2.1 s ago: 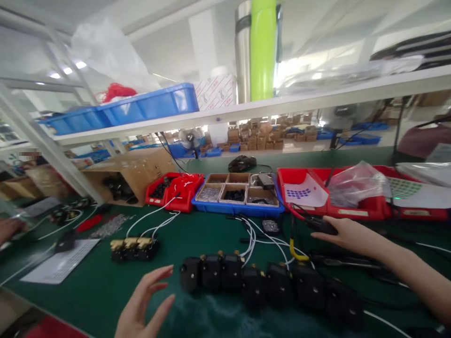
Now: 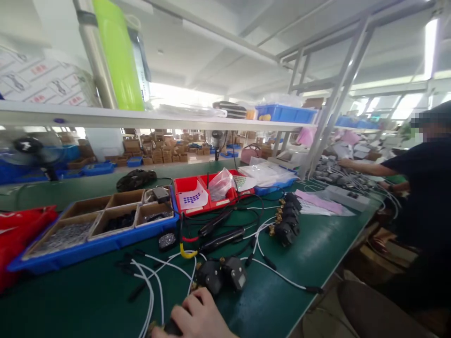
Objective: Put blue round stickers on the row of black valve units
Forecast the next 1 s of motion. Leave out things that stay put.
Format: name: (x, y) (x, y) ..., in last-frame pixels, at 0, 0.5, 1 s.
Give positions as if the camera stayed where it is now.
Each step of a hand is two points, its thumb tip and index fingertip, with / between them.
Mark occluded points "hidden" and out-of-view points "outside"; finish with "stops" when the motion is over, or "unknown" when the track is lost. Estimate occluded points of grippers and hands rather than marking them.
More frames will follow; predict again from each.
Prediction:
row of black valve units with white wires: (176, 326) (195, 319) outside
right hand: outside/(151, 326) outside/(192, 298) (233, 265)/(224, 240)

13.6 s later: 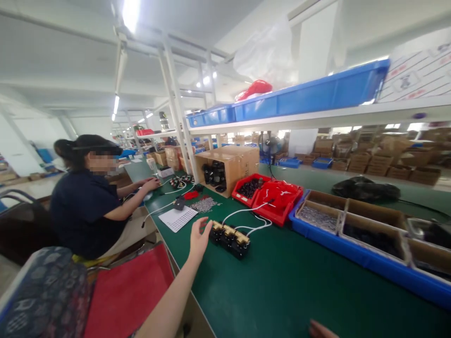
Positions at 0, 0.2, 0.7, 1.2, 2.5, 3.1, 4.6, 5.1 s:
three black valve units with brass fittings on top: (229, 239) (229, 238) (233, 247) (234, 249) outside outside hidden outside
left hand: (211, 221)/(210, 219) (213, 216)/(217, 217) (213, 223)/(221, 224) (217, 224)/(225, 226) outside/(334, 316) outside/(305, 289) unknown

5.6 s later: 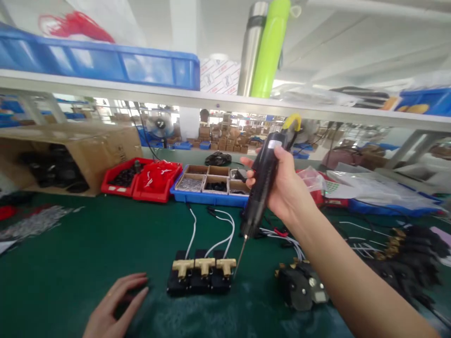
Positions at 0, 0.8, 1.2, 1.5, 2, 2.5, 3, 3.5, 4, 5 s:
black electric screwdriver with yellow loop: (261, 186) (252, 275) (244, 266) (239, 261) (237, 262) (233, 260) (230, 266) (236, 262) (238, 264) (236, 271)
three black valve units with brass fittings on top: (203, 274) (207, 272) (204, 275) (204, 278) (203, 278) (204, 279) (209, 276) (208, 277) (206, 286) (210, 288)
left hand: (139, 292)/(143, 285) (238, 274)/(234, 267) (233, 269)/(230, 270) (231, 267)/(225, 267) (231, 268)/(223, 267) (231, 268)/(223, 270) (216, 275)/(222, 266) (220, 285)/(223, 279) (237, 281)/(231, 277) (238, 277)/(233, 280)
right hand: (272, 142)/(259, 154) (288, 196)/(251, 220) (272, 216)/(240, 229) (267, 215)/(234, 227) (265, 217)/(234, 230) (258, 217)/(232, 229) (264, 221)/(232, 231) (262, 216)/(233, 228) (264, 216)/(233, 230) (271, 233)/(236, 238)

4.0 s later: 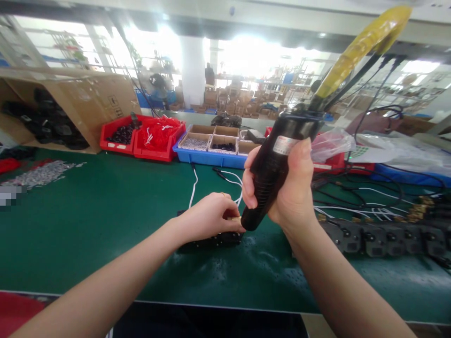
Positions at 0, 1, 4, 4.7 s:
black electric screwdriver with yellow loop: (275, 169) (287, 172) (249, 165) (235, 173)
right hand: (306, 129)/(247, 166) (323, 144)/(252, 175) unknown

